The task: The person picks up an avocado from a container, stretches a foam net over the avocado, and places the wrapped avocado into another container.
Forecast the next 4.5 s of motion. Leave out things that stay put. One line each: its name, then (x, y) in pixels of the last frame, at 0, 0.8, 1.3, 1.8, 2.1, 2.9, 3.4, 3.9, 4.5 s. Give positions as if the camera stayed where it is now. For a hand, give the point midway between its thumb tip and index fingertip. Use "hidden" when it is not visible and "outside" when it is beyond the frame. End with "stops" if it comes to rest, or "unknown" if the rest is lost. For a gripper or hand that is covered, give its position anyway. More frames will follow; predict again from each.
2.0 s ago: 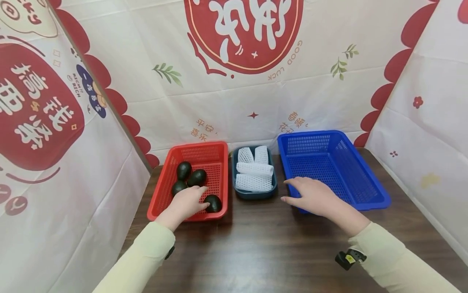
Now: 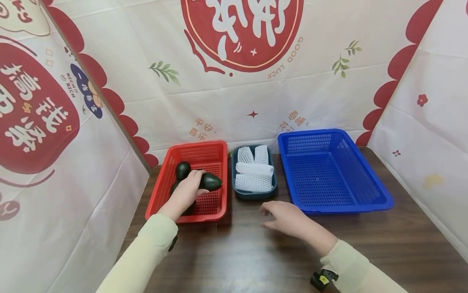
dark green avocado: (210, 182) (239, 188) (248, 195) (256, 205) (256, 209) (255, 210) (256, 209) (255, 207) (257, 211)
left hand: (215, 182) (243, 188) (253, 195) (252, 201) (254, 206) (254, 207) (255, 207) (258, 205) (259, 201)
right hand: (267, 220) (262, 192) (268, 195) (276, 203) (276, 207) (275, 208) (275, 206) (270, 203) (275, 186)

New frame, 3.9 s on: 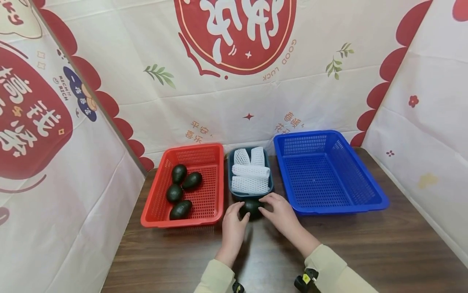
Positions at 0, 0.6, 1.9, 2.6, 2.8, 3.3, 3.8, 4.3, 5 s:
white foam net sleeve: (251, 171) (251, 171) (252, 175) (257, 194) (257, 195) (261, 201) (265, 204) (275, 203) (278, 207)
left hand: (254, 207) (255, 202) (246, 189) (253, 193) (252, 195) (259, 197) (263, 199) (258, 204) (255, 205)
right hand: (267, 205) (271, 187) (272, 172) (274, 182) (275, 186) (275, 199) (284, 200) (297, 200) (298, 205)

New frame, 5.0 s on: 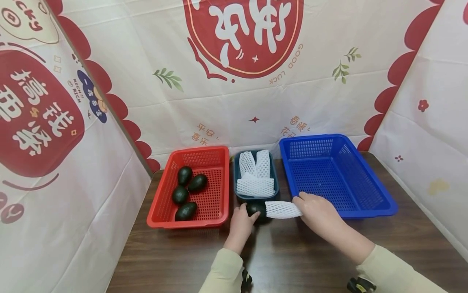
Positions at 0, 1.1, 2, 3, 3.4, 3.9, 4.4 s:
dark green avocado: (257, 210) (250, 206) (253, 207) (259, 205) (262, 208) (265, 212) (267, 212)
white foam net sleeve: (283, 210) (286, 210) (271, 210) (272, 205) (271, 208) (268, 211) (269, 212)
left hand: (260, 207) (251, 204) (254, 206) (257, 200) (260, 204) (263, 210) (266, 209)
right hand: (304, 208) (308, 213) (290, 213) (271, 204) (268, 207) (262, 211) (270, 212)

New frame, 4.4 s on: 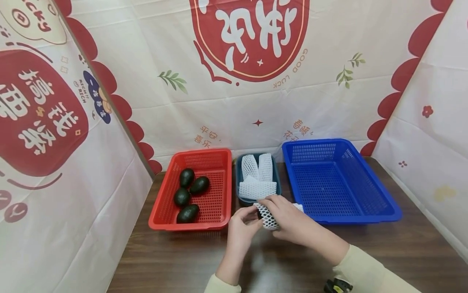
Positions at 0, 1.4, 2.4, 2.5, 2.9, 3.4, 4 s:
dark green avocado: (270, 216) (311, 195) (311, 199) stops
white foam net sleeve: (272, 216) (311, 198) (312, 201) stops
left hand: (269, 213) (306, 203) (306, 203) (306, 203) (302, 200) (287, 196) (259, 197)
right hand: (273, 215) (321, 190) (321, 190) (323, 189) (325, 186) (311, 183) (290, 192)

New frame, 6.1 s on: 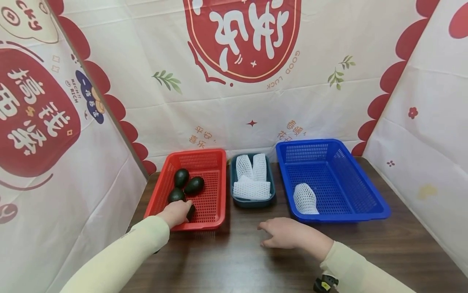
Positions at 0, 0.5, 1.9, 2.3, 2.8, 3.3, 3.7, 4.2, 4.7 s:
dark green avocado: (188, 212) (191, 206) (222, 203) (237, 209) (251, 210) (256, 211) (255, 216) stops
left hand: (199, 212) (201, 208) (231, 204) (246, 209) (256, 209) stops
right hand: (267, 238) (266, 236) (259, 212) (264, 206) (273, 209) (277, 210) (275, 214) stops

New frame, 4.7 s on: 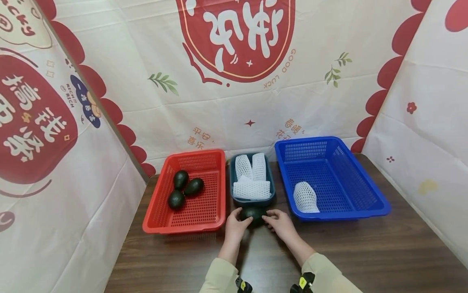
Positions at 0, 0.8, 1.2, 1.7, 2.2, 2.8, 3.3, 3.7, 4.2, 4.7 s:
white foam net sleeve: (252, 190) (252, 190) (252, 190) (250, 191) (249, 193) (251, 190) (257, 203) (257, 206) (264, 207) (273, 210)
left hand: (254, 212) (255, 213) (259, 214) (261, 214) (258, 212) (253, 201) (252, 200) (256, 201) (266, 203) (261, 214)
right hand: (273, 215) (268, 212) (268, 197) (268, 189) (269, 190) (268, 184) (268, 193) (265, 203) (275, 204) (293, 211)

